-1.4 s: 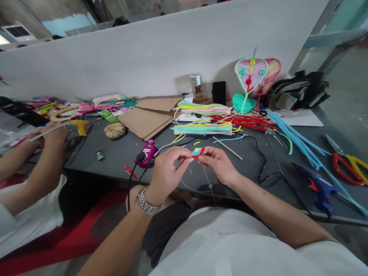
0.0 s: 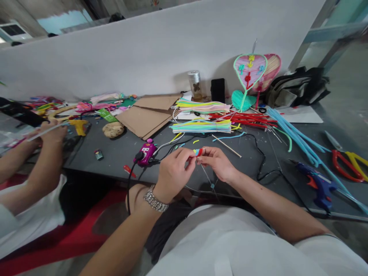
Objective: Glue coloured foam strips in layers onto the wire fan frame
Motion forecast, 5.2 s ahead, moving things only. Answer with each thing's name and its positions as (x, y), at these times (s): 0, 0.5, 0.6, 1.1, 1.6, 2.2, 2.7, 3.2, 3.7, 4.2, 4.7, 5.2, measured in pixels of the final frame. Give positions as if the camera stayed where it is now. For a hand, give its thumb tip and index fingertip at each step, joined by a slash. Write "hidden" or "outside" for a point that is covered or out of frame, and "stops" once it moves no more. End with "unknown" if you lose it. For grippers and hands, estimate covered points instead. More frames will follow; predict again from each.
left hand: (192, 157)/(194, 159) (188, 158)/(185, 157) (188, 158)/(185, 158) (186, 161)/(186, 165) (188, 161)/(186, 160) (185, 160)/(188, 161) (186, 160)/(189, 162) (188, 163)/(188, 160) (189, 161)/(187, 163) (190, 162)/(188, 165) (191, 159)/(189, 162) (189, 158)/(192, 159)

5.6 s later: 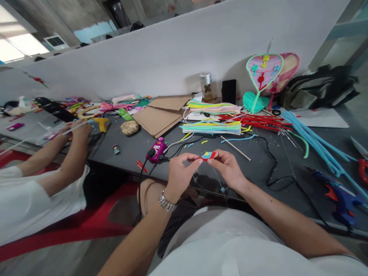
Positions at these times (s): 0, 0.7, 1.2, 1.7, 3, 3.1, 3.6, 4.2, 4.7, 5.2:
left hand: (201, 160)/(200, 160) (200, 160)/(200, 162) (202, 160)/(199, 163) (203, 162)/(199, 164) (201, 163)/(198, 162) (202, 162)/(198, 162) (203, 164)/(197, 167) stops

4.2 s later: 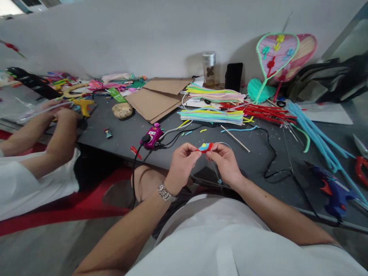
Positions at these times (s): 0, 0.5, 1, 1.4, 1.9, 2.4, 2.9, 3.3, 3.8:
wire fan frame with coloured strips: (212, 163) (213, 164) (213, 164) (214, 165) (214, 165) (210, 161) (207, 164) (203, 158) (201, 153)
left hand: (202, 153)/(196, 154) (201, 153)/(196, 156) (201, 153)/(197, 155) (201, 154)/(197, 157) (203, 154)/(197, 158) (194, 144)/(193, 150) (183, 160)/(185, 167) (182, 157)/(181, 160) (184, 152)/(184, 154)
right hand: (205, 153)/(210, 154) (206, 154)/(210, 155) (207, 154)/(211, 155) (207, 154)/(211, 156) (207, 154)/(212, 156) (202, 155)/(206, 155) (204, 157)/(191, 157) (200, 166)/(190, 154) (210, 191)/(205, 189)

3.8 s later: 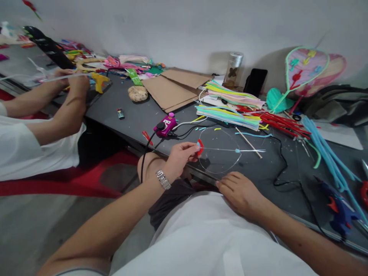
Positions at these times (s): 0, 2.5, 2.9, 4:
blue hot glue gun: (339, 207) (308, 172) (240, 156) (224, 173)
left hand: (202, 146)/(200, 148) (200, 155)/(202, 155) (202, 158)/(205, 158) (203, 156)/(206, 155)
right hand: (222, 189)/(215, 186) (288, 173)/(288, 180) (231, 163)/(233, 171) (226, 177)/(226, 178)

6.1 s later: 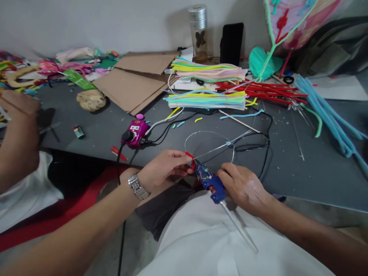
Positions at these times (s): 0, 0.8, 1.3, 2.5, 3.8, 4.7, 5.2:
blue hot glue gun: (211, 182) (211, 182) (212, 183) (214, 183) (243, 167) (228, 139) (213, 140)
left hand: (197, 158)/(192, 165) (197, 158)/(193, 164) (197, 159)/(193, 165) (197, 159)/(192, 166) (192, 156)/(191, 161) (190, 154)/(189, 151) (190, 155)/(188, 153)
right hand: (223, 178)/(220, 179) (223, 177)/(221, 180) (223, 177)/(222, 182) (227, 176)/(226, 184) (232, 173)/(233, 166) (216, 147)/(215, 155) (200, 143)/(201, 147)

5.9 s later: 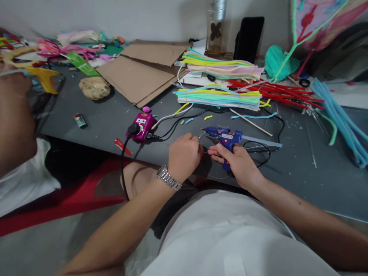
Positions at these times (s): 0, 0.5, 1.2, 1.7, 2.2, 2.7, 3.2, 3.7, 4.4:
blue hot glue gun: (226, 140) (226, 139) (226, 139) (225, 138) (226, 150) (221, 149) (218, 150) stops
right hand: (213, 142)/(212, 146) (213, 142)/(212, 147) (213, 142)/(212, 147) (212, 142)/(211, 147) (219, 160)/(226, 171) (213, 159)/(222, 167) (211, 160)/(222, 169) stops

